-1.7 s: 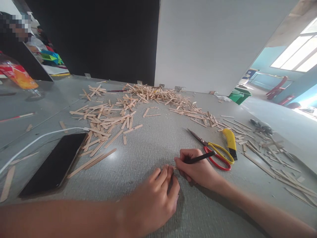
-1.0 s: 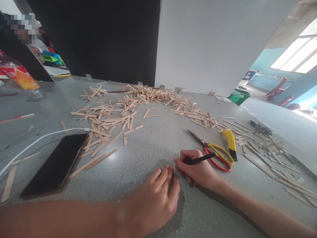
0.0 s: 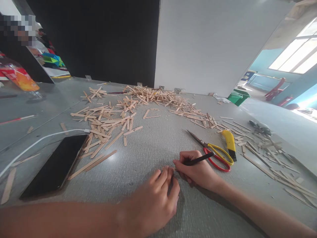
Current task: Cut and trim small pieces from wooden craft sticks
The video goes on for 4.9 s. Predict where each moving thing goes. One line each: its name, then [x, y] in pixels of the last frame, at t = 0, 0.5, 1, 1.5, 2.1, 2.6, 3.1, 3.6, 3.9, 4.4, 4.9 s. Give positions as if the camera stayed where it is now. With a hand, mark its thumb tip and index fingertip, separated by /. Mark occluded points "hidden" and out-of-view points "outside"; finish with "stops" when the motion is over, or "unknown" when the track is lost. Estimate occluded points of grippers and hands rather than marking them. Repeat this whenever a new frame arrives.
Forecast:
black pen: [196, 161] [197, 161] [201, 156] [201, 157] [205, 160] [205, 162] [205, 164] [188, 160] [189, 141] [188, 140] [185, 139]
wooden craft stick: [175, 169] [175, 170] [174, 167] [172, 162] [172, 163] [171, 164] [170, 163] [171, 165] [173, 165] stops
left hand: [176, 195]/[176, 179] [178, 197]/[176, 180] [175, 193]/[174, 177] [173, 190]/[171, 173] [174, 191]/[171, 173] [173, 192]/[170, 175] [173, 191]/[169, 175] [173, 191]/[170, 175] [174, 192]/[171, 176] stops
right hand: [173, 162]/[185, 171] [172, 162]/[185, 171] [174, 156]/[183, 165] [174, 156]/[183, 164] [176, 156]/[182, 163] [181, 148]/[179, 152] [180, 150]/[178, 152] [176, 151]/[176, 147] [178, 149]/[177, 155] [178, 149]/[181, 159] [180, 148]/[184, 161]

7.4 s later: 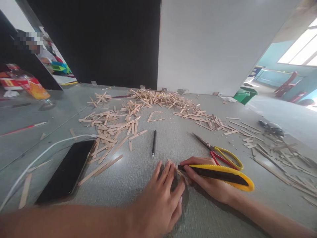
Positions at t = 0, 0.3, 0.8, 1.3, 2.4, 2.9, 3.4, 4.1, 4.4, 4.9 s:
yellow utility knife: [218, 175] [217, 174] [218, 175] [220, 181] [224, 183] [225, 188] [221, 185] [226, 173] [224, 175] [223, 175]
left hand: [181, 200]/[184, 179] [182, 199]/[184, 179] [182, 200]/[184, 180] [185, 208]/[187, 192] [184, 213]/[188, 191] [185, 211]/[181, 178] [189, 217]/[193, 193] [172, 208]/[186, 184] [173, 207]/[189, 178] [174, 208]/[190, 176]
right hand: [184, 166]/[180, 170] [183, 166]/[180, 171] [183, 167]/[181, 172] [185, 168]/[180, 173] [186, 170]/[186, 179] [188, 168]/[184, 170] [186, 165]/[182, 164] [187, 162]/[188, 169] [185, 165]/[186, 173] [185, 165]/[185, 171]

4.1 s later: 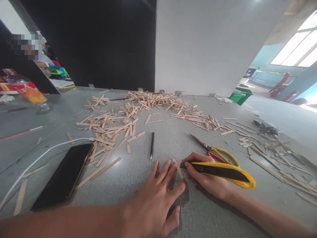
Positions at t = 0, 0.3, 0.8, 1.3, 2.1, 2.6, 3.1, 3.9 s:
yellow utility knife: [220, 172] [219, 174] [218, 175] [218, 176] [218, 178] [219, 181] stops
left hand: [170, 209]/[183, 185] [171, 209]/[187, 179] [172, 209]/[187, 177] [171, 210]/[188, 180] [179, 220]/[188, 183] [187, 229]/[191, 188] [187, 230]/[189, 189] [186, 231]/[192, 187]
right hand: [184, 163]/[185, 170] [182, 166]/[183, 173] [182, 166]/[182, 172] [182, 166]/[182, 172] [182, 165]/[184, 174] [182, 166]/[188, 179] [184, 167]/[192, 181] [183, 167]/[187, 176]

